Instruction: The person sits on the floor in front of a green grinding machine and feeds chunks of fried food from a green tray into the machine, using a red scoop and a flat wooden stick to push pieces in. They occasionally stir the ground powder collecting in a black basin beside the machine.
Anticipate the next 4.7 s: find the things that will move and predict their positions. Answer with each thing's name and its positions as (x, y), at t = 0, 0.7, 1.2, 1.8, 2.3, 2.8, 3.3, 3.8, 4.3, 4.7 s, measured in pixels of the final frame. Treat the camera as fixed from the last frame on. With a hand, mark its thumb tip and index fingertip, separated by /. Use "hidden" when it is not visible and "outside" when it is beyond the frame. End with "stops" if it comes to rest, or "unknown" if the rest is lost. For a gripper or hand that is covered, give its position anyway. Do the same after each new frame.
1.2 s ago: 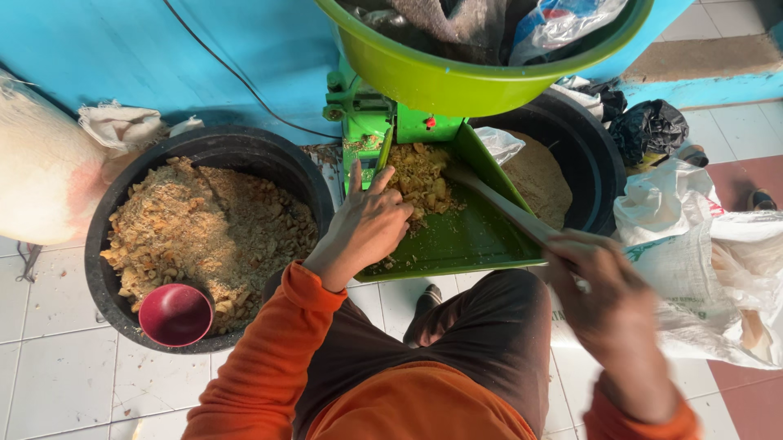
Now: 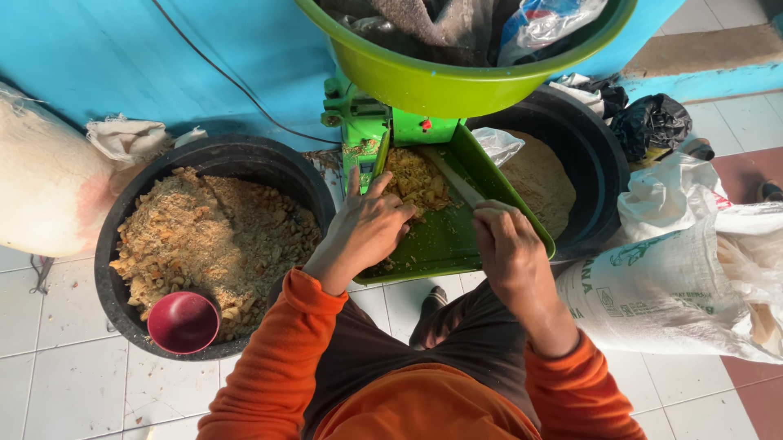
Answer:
flat wooden stick: (462, 186) (475, 185) (559, 237) (498, 201) (496, 198) (528, 227) (493, 198) (519, 239) (468, 222) (490, 217)
small pile of fried food chunks: (416, 180) (419, 177) (436, 173) (410, 174) (410, 172) (406, 201) (408, 181) (406, 186) (417, 161) (422, 160)
left hand: (403, 226)/(410, 211) (402, 226)/(419, 206) (436, 219)/(432, 196) (377, 240)/(372, 245) (382, 209)/(400, 194) (415, 144)/(424, 142) (417, 262)/(424, 244) (364, 246)/(366, 232) (388, 221)/(390, 214) (399, 200)/(397, 195)
right hand: (478, 225)/(482, 217) (497, 221)/(500, 212) (636, 291)/(655, 286) (526, 243)/(536, 237) (518, 233)/(525, 227) (581, 284)/(598, 278) (519, 239)/(527, 232) (605, 301)/(628, 286) (502, 265)/(512, 258) (520, 258)/(528, 252)

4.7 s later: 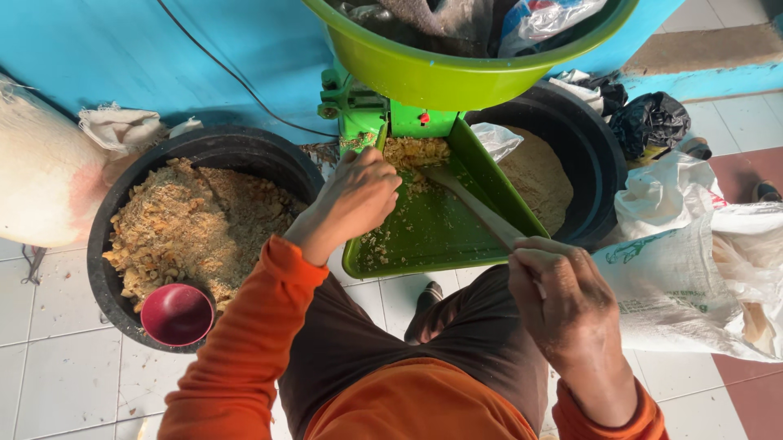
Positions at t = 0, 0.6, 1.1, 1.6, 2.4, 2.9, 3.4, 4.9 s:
flat wooden stick: (483, 214) (491, 197) (492, 195) (512, 208) (475, 187) (524, 225) (475, 187) (474, 212)
left hand: (393, 195)/(391, 190) (390, 176)/(387, 180) (391, 176)/(382, 180) (392, 172)/(393, 184) (394, 175)/(390, 185) (390, 176)/(391, 186) (393, 178)/(392, 184) (387, 154)/(392, 150)
right hand: (512, 256)/(521, 250) (521, 240)/(532, 237) (522, 236)/(532, 234) (566, 257)/(589, 258) (500, 229)/(508, 225) (576, 269)/(598, 271) (497, 231)/(506, 226) (503, 250)/(520, 252)

